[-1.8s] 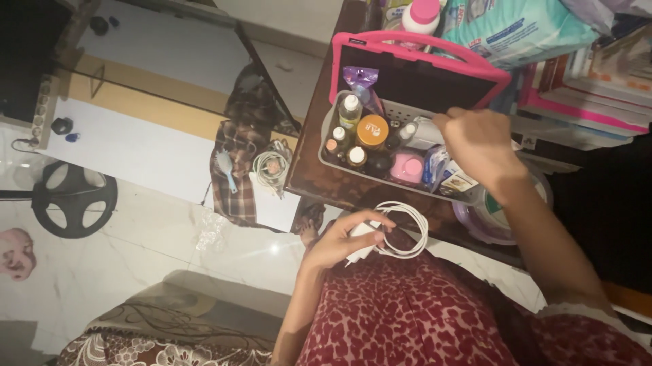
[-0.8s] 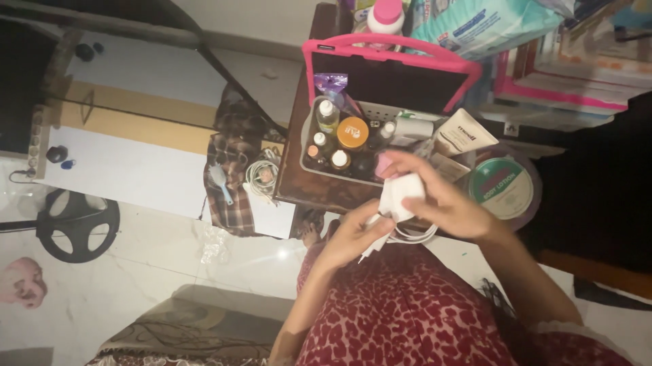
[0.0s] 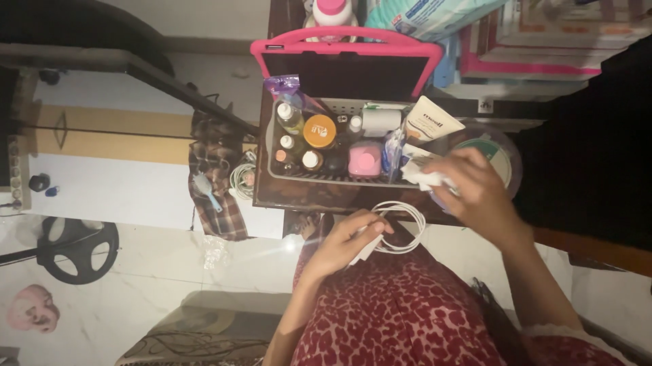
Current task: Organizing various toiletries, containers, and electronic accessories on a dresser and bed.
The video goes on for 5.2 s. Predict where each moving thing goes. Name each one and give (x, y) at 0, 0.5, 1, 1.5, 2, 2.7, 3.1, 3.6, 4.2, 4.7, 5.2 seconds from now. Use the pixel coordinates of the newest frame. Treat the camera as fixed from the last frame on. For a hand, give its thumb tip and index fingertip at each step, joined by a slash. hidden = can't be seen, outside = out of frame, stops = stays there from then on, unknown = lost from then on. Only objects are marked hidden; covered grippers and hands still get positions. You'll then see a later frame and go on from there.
white charger with thin coiled cable: (387, 231) (381, 230) (379, 230) (357, 230) (252, 243) (170, 265) (175, 278) (172, 277) (174, 274) (181, 225) (402, 224)
small white tissue: (426, 177) (414, 162) (414, 175) stops
green and white plastic bag: (242, 187) (242, 187) (242, 187) (242, 187) (242, 187) (250, 183) (233, 180) (234, 184) (223, 204) (239, 247) (487, 285)
cream charger with thick coiled white cable: (242, 181) (242, 181) (242, 181) (242, 181) (242, 181) (253, 175) (241, 175) (244, 179) (237, 201) (277, 241) (498, 284)
pink charger with white cable: (249, 178) (249, 178) (249, 178) (249, 178) (249, 178) (253, 172) (240, 171) (241, 175) (234, 197) (275, 238) (523, 282)
left hand: (382, 227)/(389, 231) (375, 228)/(382, 230) (373, 227)/(381, 229) (355, 235)/(359, 226) (263, 259)/(257, 234) (171, 273)/(155, 247) (176, 283)/(164, 262) (172, 283)/(163, 259) (172, 278)/(164, 252) (169, 230)/(172, 190) (385, 238)/(403, 201)
right hand: (435, 183)/(431, 166) (423, 182)/(418, 165) (440, 191)/(428, 177) (413, 198)/(393, 182) (251, 268)/(238, 269) (254, 178)/(268, 171) (233, 174)/(251, 171) (237, 182)/(256, 171) (241, 204)/(246, 183) (280, 253)/(294, 209) (506, 298)/(520, 269)

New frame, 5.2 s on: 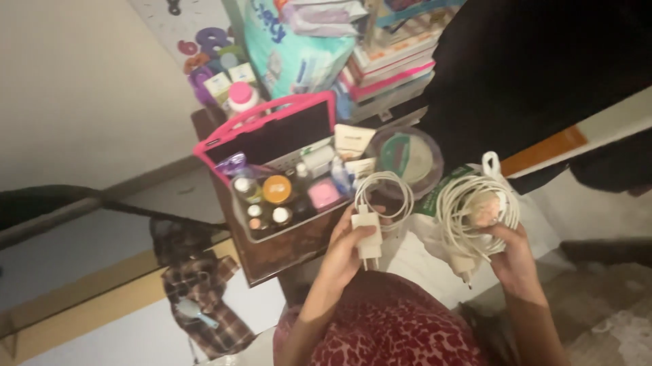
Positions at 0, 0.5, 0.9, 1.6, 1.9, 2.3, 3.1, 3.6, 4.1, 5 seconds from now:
white charger with thin coiled cable: (377, 215) (389, 207) (397, 186) (402, 160) (442, 139) (483, 109) (450, 132) (450, 127) (451, 122) (451, 122)
green and white plastic bag: (461, 219) (457, 180) (438, 148) (482, 138) stops
cream charger with thick coiled white cable: (475, 224) (455, 186) (420, 144) (430, 138) (445, 134) stops
pink charger with white cable: (486, 208) (461, 173) (420, 132) (434, 122) (434, 122) (430, 126) (422, 134) (430, 129) (420, 135) (420, 132)
left hand: (371, 231)/(368, 199) (376, 199)/(390, 187) (391, 183)/(385, 162) (392, 155)/(387, 144) (423, 139)/(418, 126) (460, 138)/(437, 108) (430, 177)/(427, 146) (436, 175)/(429, 142) (429, 146)/(413, 112) (426, 146)/(420, 111)
right hand: (487, 230)/(481, 204) (474, 186)/(464, 151) (435, 137)/(420, 125) (443, 130)/(435, 104) (454, 178)/(468, 110) (484, 130)/(503, 80) (446, 148)/(461, 119) (462, 152)/(462, 131) (435, 181)/(443, 147) (431, 179)/(456, 133)

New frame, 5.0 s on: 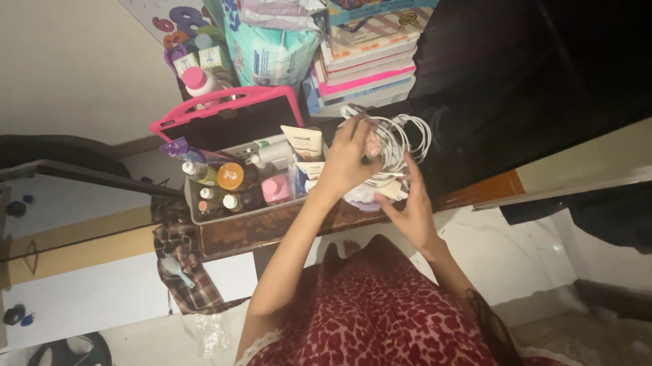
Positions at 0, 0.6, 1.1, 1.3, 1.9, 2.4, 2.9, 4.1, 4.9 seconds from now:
cream charger with thick coiled white cable: (386, 158) (383, 162) (371, 157) (370, 157) (424, 132) (403, 138) (406, 142) (401, 133) (389, 156)
pink charger with white cable: (372, 145) (360, 145) (313, 131) (307, 131) (361, 148) (365, 133) stops
left hand: (377, 161)/(373, 124) (373, 158)/(359, 131) (328, 135)/(282, 108) (320, 133)/(277, 107) (368, 158)/(353, 122) (375, 146)/(363, 115) (395, 215)/(388, 165) (390, 205)/(391, 172) (331, 226)/(312, 212)
right hand: (376, 197)/(408, 154) (375, 197)/(392, 159) (375, 196)/(379, 166) (373, 194)/(372, 166) (409, 166)/(421, 140) (394, 172)/(399, 141) (408, 197)/(435, 167) (392, 178)/(404, 144) (346, 231)/(344, 215)

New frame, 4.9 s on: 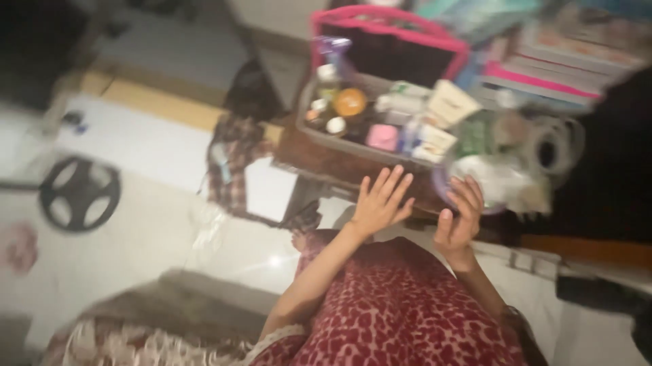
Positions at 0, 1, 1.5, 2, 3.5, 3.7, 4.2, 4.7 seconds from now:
light blue hairbrush: (220, 160) (220, 160) (220, 160) (230, 164) outside outside outside outside
left hand: (410, 198)/(407, 175) (213, 306)/(190, 292) (165, 250)/(152, 236) (141, 188)/(135, 174) outside outside outside outside
right hand: (446, 209)/(454, 194) (213, 259)/(204, 252) (234, 161)/(236, 157) (235, 153)/(232, 150) outside outside outside outside

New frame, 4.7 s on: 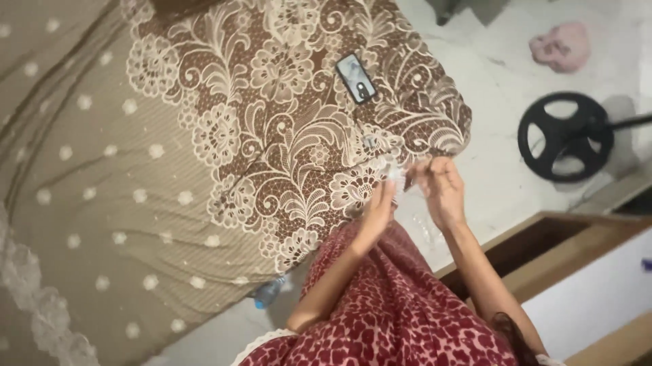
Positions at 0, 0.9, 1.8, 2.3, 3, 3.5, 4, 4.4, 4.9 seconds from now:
light blue hairbrush: (394, 180) (339, 192) (342, 194) (356, 172) hidden hidden outside outside outside
smartphone in black-edged case: (356, 78) (356, 78) (349, 81) (390, 160) (449, 351) outside outside outside outside
small gray-blue clip: (368, 142) (365, 146) hidden hidden hidden outside outside outside outside
left hand: (391, 180)/(392, 172) (332, 198)/(351, 200) (335, 197)/(341, 200) (346, 164)/(352, 167) (466, 352)/outside outside outside outside outside
right hand: (436, 161)/(430, 172) (368, 150)/(358, 137) (348, 99)/(366, 81) (394, 166)/(392, 163) (432, 364)/(439, 346) outside outside outside outside

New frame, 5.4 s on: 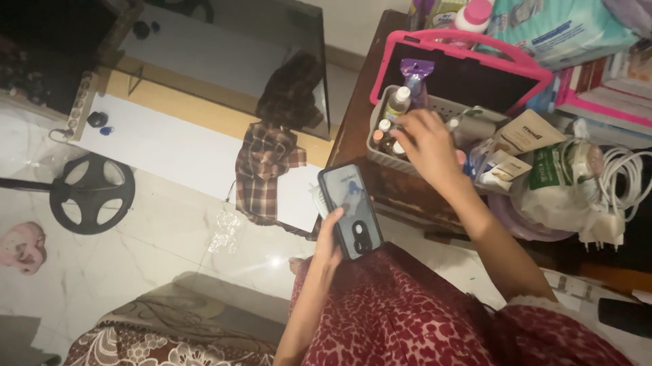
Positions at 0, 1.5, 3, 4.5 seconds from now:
light blue hairbrush: (320, 199) (480, 139) stops
smartphone in black-edged case: (351, 211) (507, 261) (438, 240) (395, 192)
left hand: (342, 210)/(354, 197) (479, 153)/(484, 122) (438, 247)/(439, 226) (367, 206)/(368, 192)
right hand: (392, 140)/(397, 125) (570, 251)/(571, 238) (469, 224)/(474, 209) (422, 216)/(423, 209)

